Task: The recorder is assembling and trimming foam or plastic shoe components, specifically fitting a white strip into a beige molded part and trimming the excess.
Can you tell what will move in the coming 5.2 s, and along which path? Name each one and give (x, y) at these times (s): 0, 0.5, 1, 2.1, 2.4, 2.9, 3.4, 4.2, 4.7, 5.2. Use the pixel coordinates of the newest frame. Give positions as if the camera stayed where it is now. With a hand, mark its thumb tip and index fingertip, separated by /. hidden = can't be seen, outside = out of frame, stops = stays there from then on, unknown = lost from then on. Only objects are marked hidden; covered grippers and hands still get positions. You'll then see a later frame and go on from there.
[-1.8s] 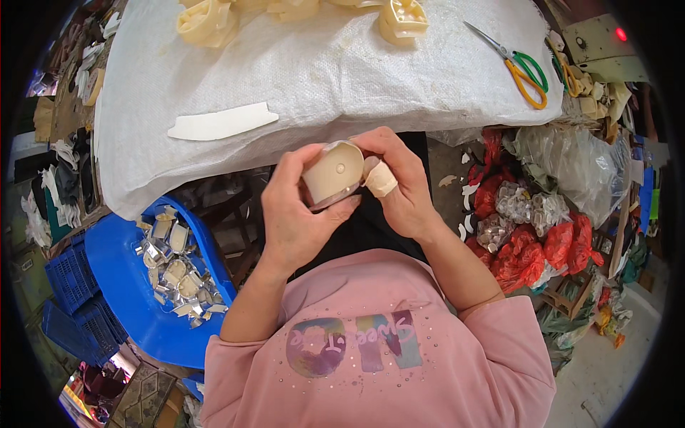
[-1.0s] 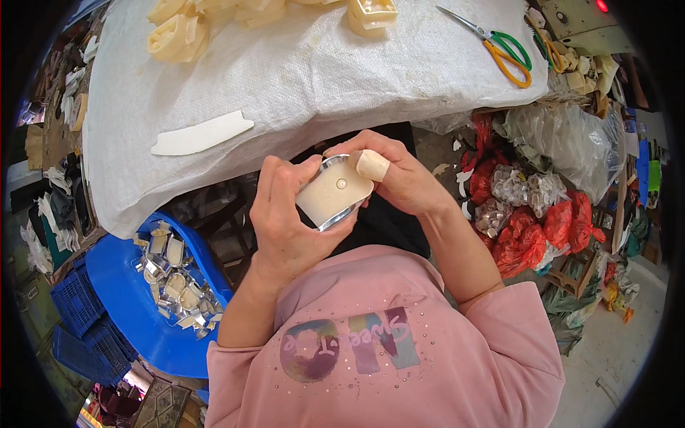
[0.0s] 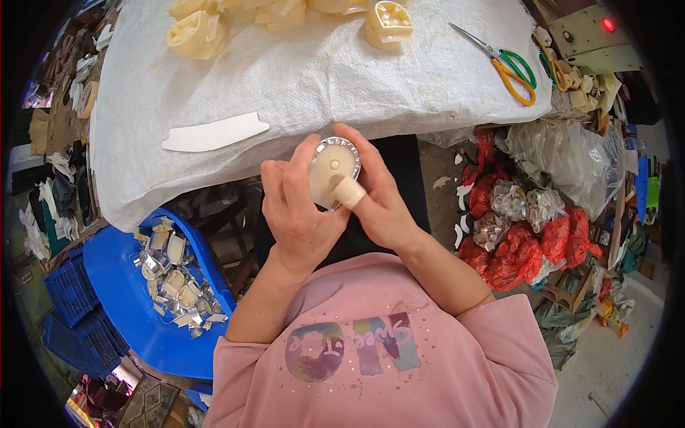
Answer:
silver-wrapped beige shoe heel: (334, 169) (337, 164) (304, 179) (342, 119) (341, 116) (331, 116) (331, 115) (334, 112) (329, 110) (328, 110)
scissors with green and yellow handles: (501, 60) (501, 60) (501, 60) (498, 56) (475, 129) (409, 164) (403, 162) (415, 175) (433, 158) (437, 146)
left hand: (344, 174)/(318, 139) (352, 185)/(326, 129) (281, 203)/(295, 138) (340, 145)/(340, 93) (337, 139)/(343, 93) (329, 141)/(334, 91) (330, 141)/(333, 91) (335, 139)/(333, 88) (325, 138)/(332, 86) (325, 138)/(330, 85)
right hand: (334, 184)/(336, 129) (350, 172)/(350, 125) (353, 191)/(355, 165) (518, 79)/(511, 49) (445, 146)/(460, 100) (400, 192)/(374, 172) (392, 187)/(369, 177) (392, 202)/(392, 167) (422, 185)/(421, 146) (432, 163)/(426, 132)

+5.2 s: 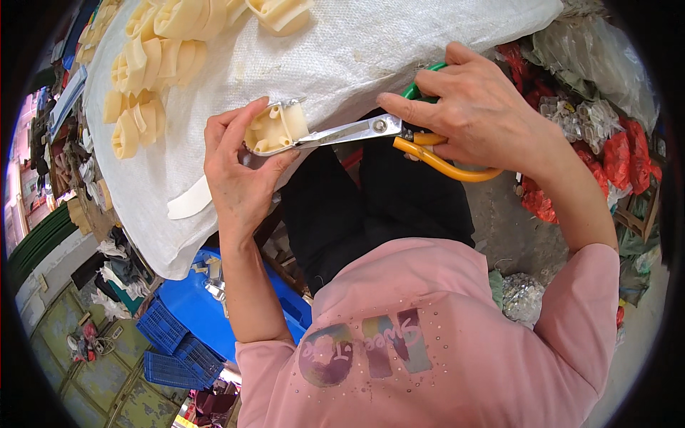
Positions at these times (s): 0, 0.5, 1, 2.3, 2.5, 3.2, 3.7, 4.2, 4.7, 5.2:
silver-wrapped beige shoe heel: (276, 127) (276, 126) (269, 127) (266, 120) (269, 118) (270, 117) (268, 122) (271, 116) (268, 118) (236, 198)
scissors with green and yellow handles: (398, 127) (396, 118) (422, 62) (345, 9) (383, 5) outside (270, 6) outside (247, 8) outside
left hand: (290, 154)/(263, 103) (291, 155)/(264, 102) (292, 152)/(260, 104) (278, 147)/(251, 101) (280, 147)/(252, 101) (283, 146)/(252, 101) (275, 145)/(252, 99) (284, 144)/(255, 99) (283, 141)/(253, 97) (262, 225)/(216, 176)
right hand: (421, 135)/(395, 102) (422, 116)/(409, 97) (457, 109)/(433, 58) (343, 92)/(332, 10) (334, 105)/(344, 15) (341, 47)/outside (287, 61)/(270, 27) (301, 39)/outside (279, 65)/outside outside

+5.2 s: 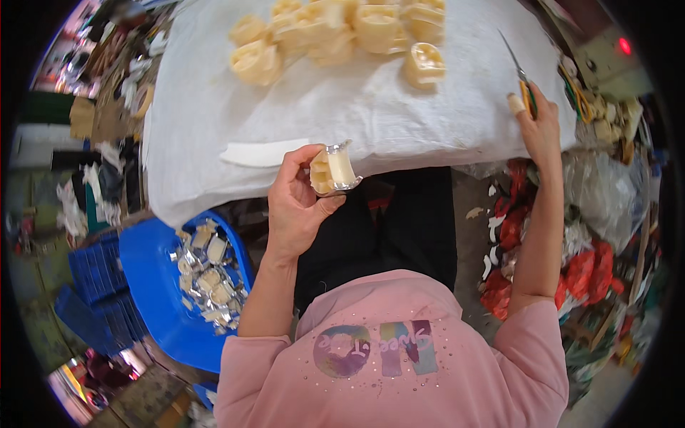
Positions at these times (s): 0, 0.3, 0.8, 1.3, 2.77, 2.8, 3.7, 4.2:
silver-wrapped beige shoe heel: (333, 169) (260, 205) (296, 209) (347, 162) (347, 162) (346, 164) (198, 311) (188, 311)
scissors with green and yellow handles: (522, 79) (505, 80) (490, 93) (505, 82) (466, 88) (481, 89) (509, 70) (516, 79)
left hand: (349, 198)/(318, 145) (302, 219)/(272, 176) (328, 224)/(298, 185) (359, 175)/(349, 141) (359, 177)/(350, 143) (358, 179)/(349, 145) (204, 309)/(184, 320) (250, 226)/(236, 210)
right hand: (517, 104)/(532, 82) (504, 99)/(511, 82) (399, 143)/(387, 125) (505, 102)/(527, 86) (444, 98)/(448, 69) (456, 101)/(462, 71) (495, 77)/(500, 58) (374, 118)/(364, 95)

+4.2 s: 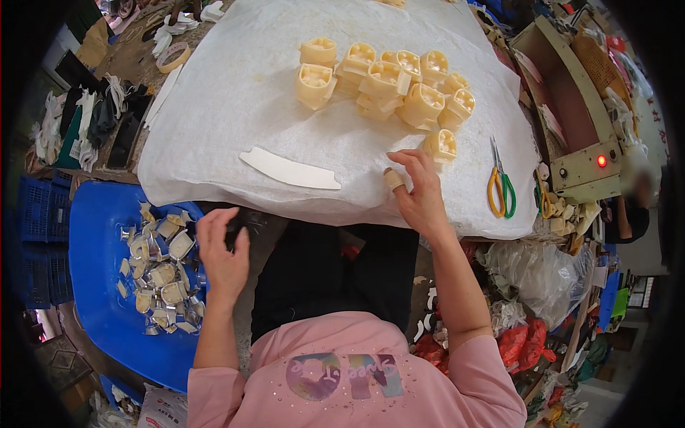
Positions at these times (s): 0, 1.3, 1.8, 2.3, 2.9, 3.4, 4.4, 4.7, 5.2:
white strip with silver backing: (290, 171) (272, 162) (330, 150) (335, 178) (420, 145) (442, 162) (345, 222) (347, 225) (350, 229)
beige molded shoe heel: (441, 147) (441, 147) (441, 147) (441, 147) (441, 137) (471, 151) (379, 250) stops
left hand: (239, 233)/(233, 212) (268, 211)/(268, 194) (291, 204)/(298, 182) (359, 196)/(363, 192) (402, 142)/(411, 136) (445, 160)/(446, 154) (335, 223)/(365, 208) (337, 226)/(367, 212) (342, 234)/(366, 214)
right hand: (392, 176)/(392, 155) (312, 181)/(306, 175) (337, 157)/(334, 152) (375, 212)/(382, 208) (437, 168)/(442, 143) (473, 157)/(471, 147) (382, 248)/(395, 239) stops

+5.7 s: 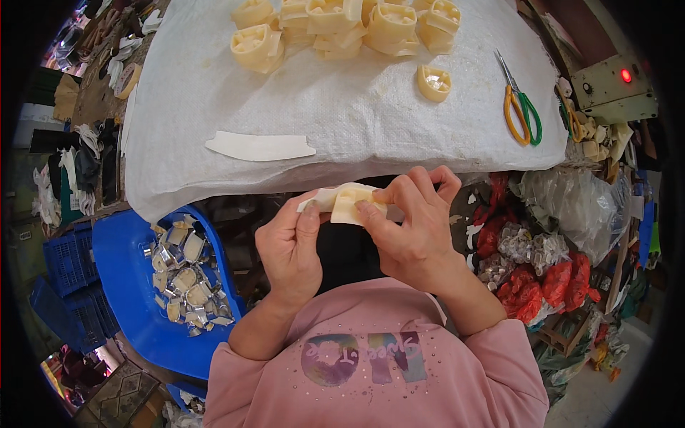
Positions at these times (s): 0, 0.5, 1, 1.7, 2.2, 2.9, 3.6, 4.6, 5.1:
white strip with silver backing: (324, 197) (338, 208) (347, 213) (354, 219) (357, 214) (367, 220) (351, 201) (380, 200) (364, 197)
beige molded shoe heel: (355, 204) (359, 206) (363, 204) (365, 216) (369, 221) (379, 228) (367, 207) (386, 220) (374, 212)
left hand: (310, 204)/(324, 191) (334, 213)/(342, 200) (328, 212)/(337, 176) (350, 211)/(376, 201) (354, 232)/(351, 214) (370, 220)/(362, 219) (369, 227)/(361, 223) (371, 243)/(370, 245) (365, 236)/(367, 236)
right hand: (377, 224)/(360, 214) (381, 227)/(373, 225) (378, 217)/(366, 205) (388, 229)/(368, 220) (382, 229)/(371, 213) (396, 233)/(377, 217) (388, 224)/(372, 217) (418, 223)/(398, 206) (398, 220)/(380, 206)

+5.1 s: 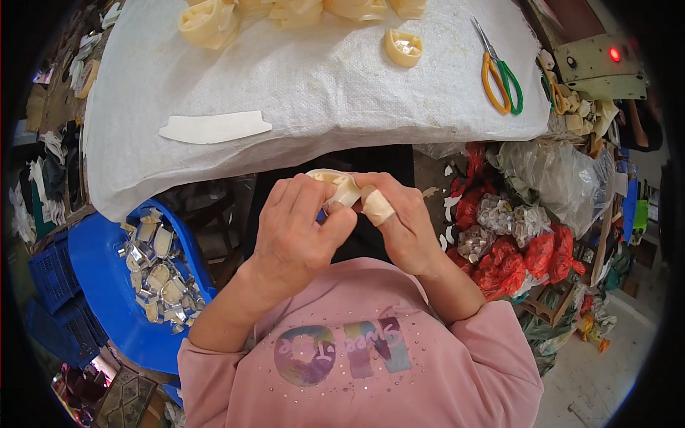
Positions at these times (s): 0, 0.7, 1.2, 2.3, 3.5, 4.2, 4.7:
white strip with silver backing: (327, 173) (330, 169) (347, 171) (348, 191) (359, 225) (344, 183) (320, 210)
beige molded shoe heel: (339, 189) (346, 189) (337, 192) (352, 212) (354, 207) (361, 198) (335, 209)
left hand: (331, 216)/(333, 217) (341, 209)/(336, 209) (330, 213)/(328, 209) (342, 227)/(336, 232) (349, 202)/(338, 191) (344, 196)/(361, 149) (297, 198)/(328, 156)
right hand: (367, 196)/(347, 182) (371, 186)/(356, 174) (384, 155)/(367, 167) (358, 213)/(338, 163) (392, 157)/(367, 151) (367, 231)/(380, 146) (336, 245)/(338, 161)

